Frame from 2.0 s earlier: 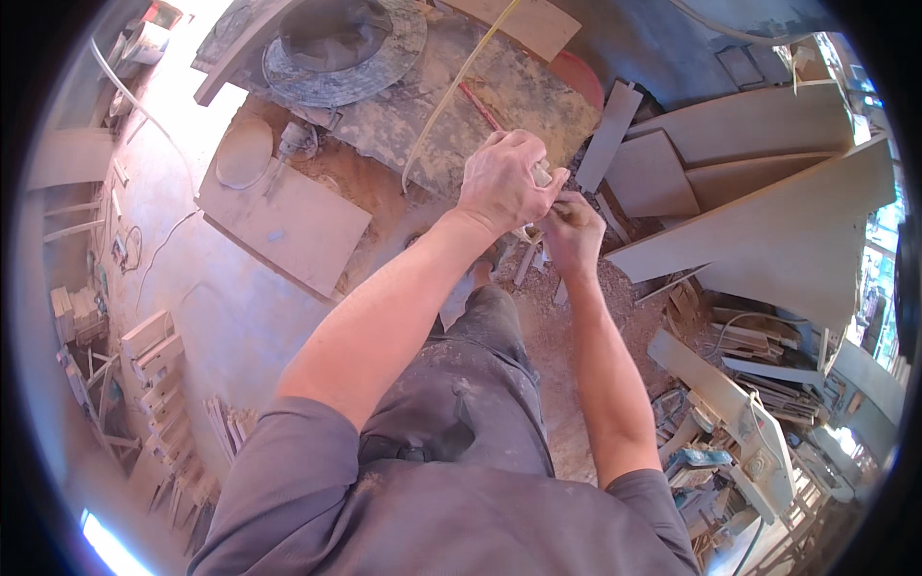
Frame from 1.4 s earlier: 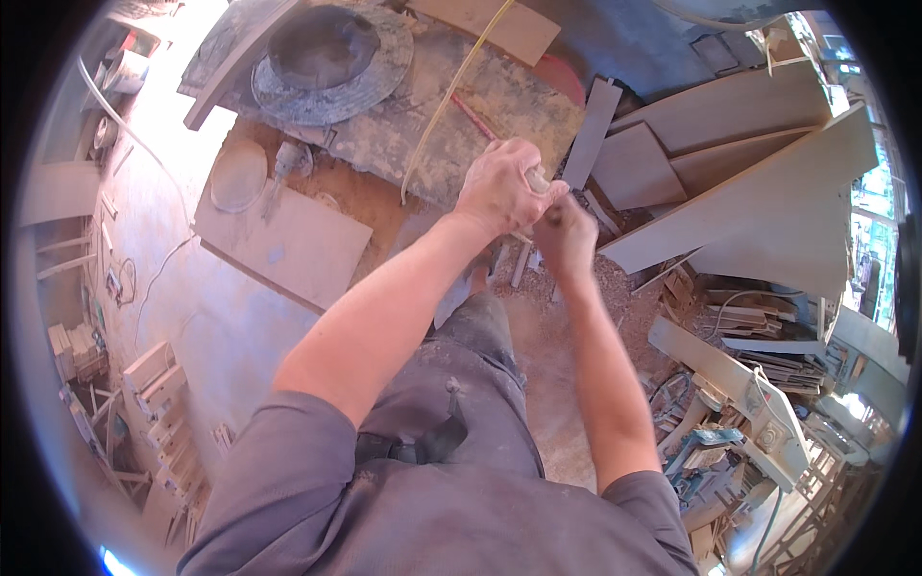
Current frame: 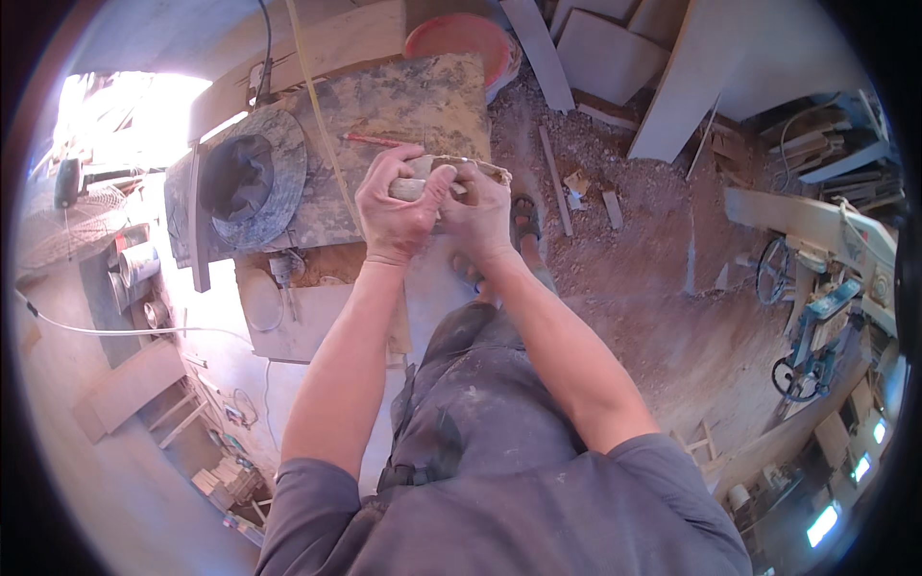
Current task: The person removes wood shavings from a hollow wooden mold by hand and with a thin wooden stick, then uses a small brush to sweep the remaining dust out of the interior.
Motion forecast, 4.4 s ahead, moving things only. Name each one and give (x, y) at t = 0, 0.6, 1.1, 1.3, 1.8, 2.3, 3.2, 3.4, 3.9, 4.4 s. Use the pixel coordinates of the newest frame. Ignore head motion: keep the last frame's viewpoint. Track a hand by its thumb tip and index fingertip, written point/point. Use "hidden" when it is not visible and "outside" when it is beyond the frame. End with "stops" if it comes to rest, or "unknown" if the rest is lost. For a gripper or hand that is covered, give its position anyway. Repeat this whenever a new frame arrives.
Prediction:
small brush with flat wooden handle: (458, 189) (442, 185) (471, 196) (494, 197) (485, 233) (488, 223) (496, 217) (479, 236) (469, 239) (481, 213)
left hand: (449, 173)/(415, 183) (439, 170)/(408, 184) (450, 181)/(412, 177) (462, 179)/(418, 181) (460, 172)/(426, 173) (455, 165)/(424, 166) (450, 167)/(420, 168) (452, 166)/(423, 164) (450, 165)/(417, 173) (450, 164)/(419, 175)
right hand: (450, 182)/(459, 182) (438, 179)/(449, 182) (453, 193)/(463, 187) (481, 203)/(479, 188) (487, 235)/(470, 215) (481, 227)/(468, 207) (485, 226)/(469, 210) (476, 240)/(465, 218) (475, 238)/(455, 222) (498, 227)/(481, 210)

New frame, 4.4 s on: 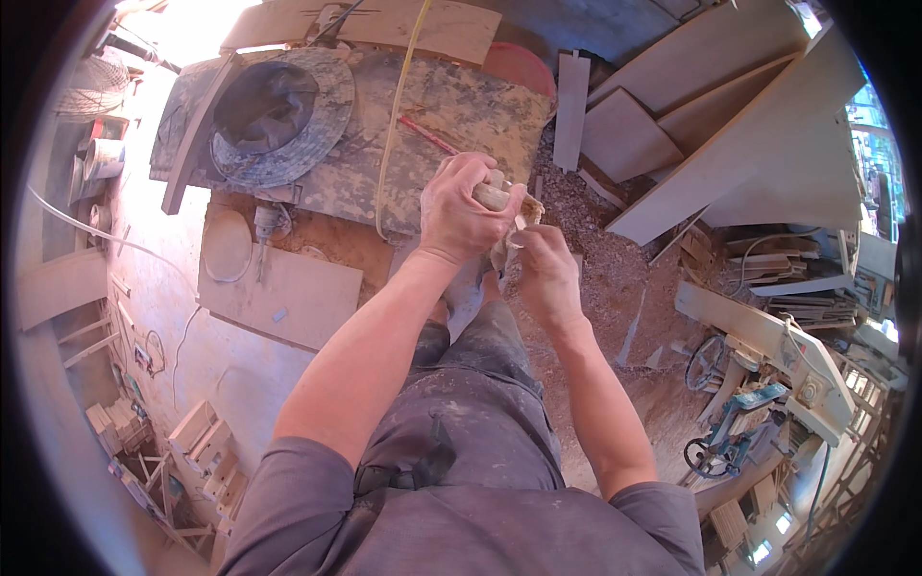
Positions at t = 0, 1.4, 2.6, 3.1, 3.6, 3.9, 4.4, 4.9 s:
small brush with flat wooden handle: (513, 240) (531, 239) (508, 241) (496, 226) (529, 223) (530, 212) (523, 238) (516, 235)
left hand: (516, 188)/(487, 185) (532, 188)/(506, 176) (512, 191)/(484, 179) (511, 198)/(475, 191) stops
right hand: (522, 258)/(516, 237) (546, 217)/(544, 216) (530, 240)/(512, 225) (495, 262)/(470, 225) (532, 229)/(534, 218) (528, 224)/(528, 208) (524, 236)/(521, 225) (506, 237)/(506, 224)

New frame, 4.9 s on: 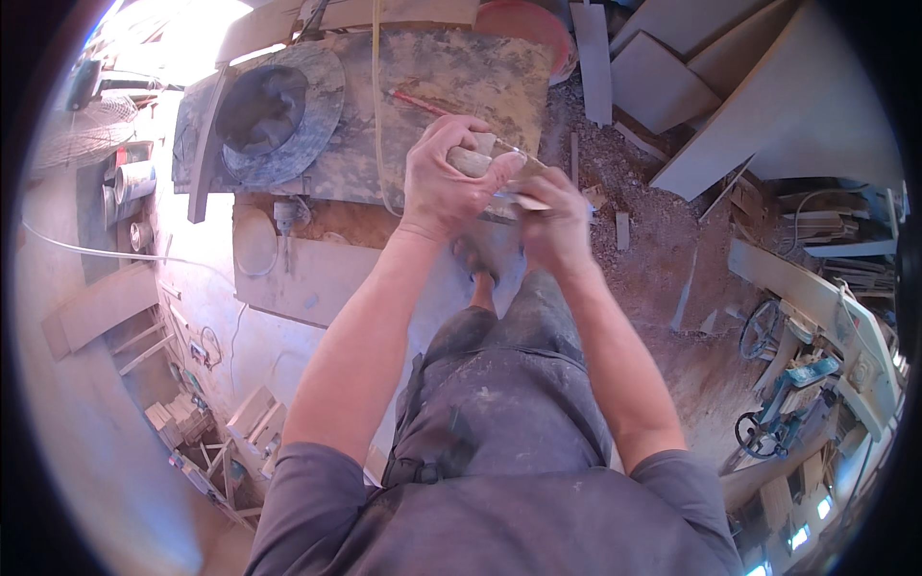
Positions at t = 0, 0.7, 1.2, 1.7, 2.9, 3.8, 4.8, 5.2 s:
small brush with flat wooden handle: (524, 202) (498, 195) (522, 200) hidden (546, 183) hidden (527, 190) (525, 183)
left hand: (511, 162)/(471, 158) (509, 165)/(467, 159) (506, 166)/(462, 161) (523, 162)/(472, 157) (535, 166)/(488, 142) (540, 164)/(492, 149) (532, 159)/(484, 157) (512, 156)/(472, 159)
right hand: (515, 205)/(511, 191) (491, 186)/(492, 177) (509, 187)/(509, 186) (498, 171)/(497, 168) (520, 173)/(518, 165) (524, 159)/(528, 157) (517, 169)/(520, 168) (512, 175)/(512, 176)

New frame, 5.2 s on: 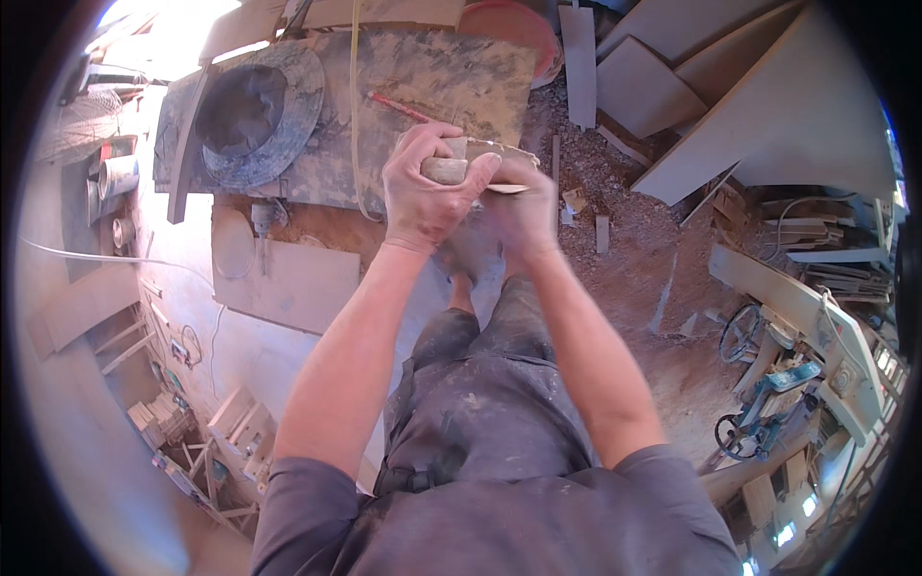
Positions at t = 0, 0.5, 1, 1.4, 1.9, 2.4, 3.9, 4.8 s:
hollow mold-like container with wooden handle: (478, 164) (480, 164) (480, 164) (484, 171) (481, 156) (475, 163) (386, 403) (477, 484)
small brush with flat wooden handle: (504, 189) (505, 159) (499, 196) (512, 194) (479, 191) (544, 171) (375, 394) (471, 493)
left hand: (492, 162)/(451, 164) (486, 163)/(445, 164) (484, 165)/(439, 168) (486, 165)/(441, 167) (485, 163)/(442, 165) (507, 154)/(464, 153) (360, 415)/(356, 416) (490, 501)/(495, 497)
right hand: (491, 180)/(492, 182) (500, 165)/(499, 163) (485, 181)/(486, 182) (498, 179)/(495, 180) (474, 173)/(474, 176) (514, 166)/(517, 171) (414, 288)/(383, 284) (325, 403)/(321, 402)

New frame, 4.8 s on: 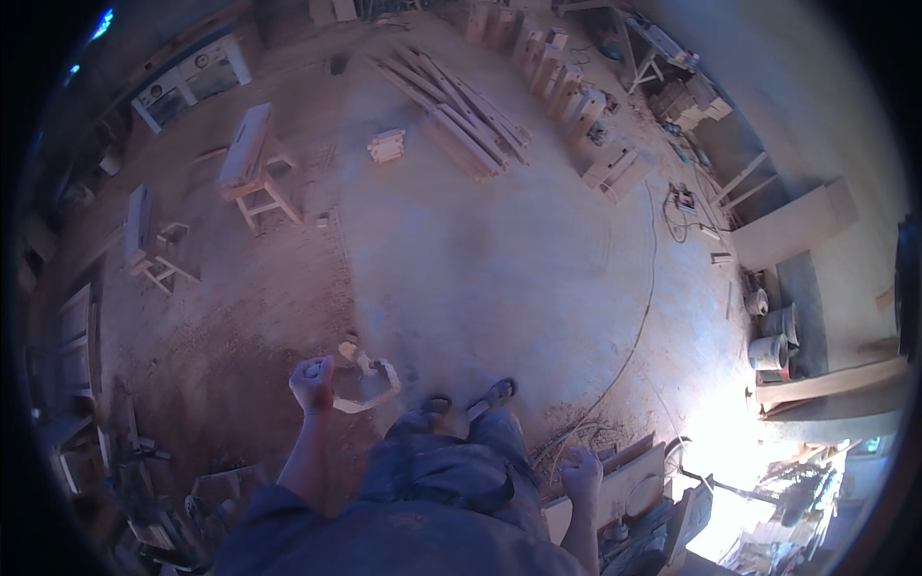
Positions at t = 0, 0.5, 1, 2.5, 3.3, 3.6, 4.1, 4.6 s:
hollow mold-like container with wooden handle: (360, 382) (374, 367) (403, 341) (495, 226) (487, 265) (484, 207) (455, 193) (425, 172)
small brush with flat wooden handle: (356, 356) (368, 344) (393, 319) (480, 218) (472, 257) (470, 202) (443, 192) hidden
left hand: (327, 358)/(324, 363) (325, 354)/(328, 366) (357, 322)/(358, 332) (471, 218)/(478, 236) (477, 260)/(473, 269) (485, 206)/(479, 223) (460, 191)/(454, 211) (435, 173)/(423, 180)
right hand: (569, 462)/(572, 451) (599, 427)/(599, 421) (607, 404)/(608, 399) (671, 287)/(669, 288) (672, 230)/(667, 228) (663, 200)/(659, 199) (649, 150)/(646, 149) (670, 162)/(674, 169)

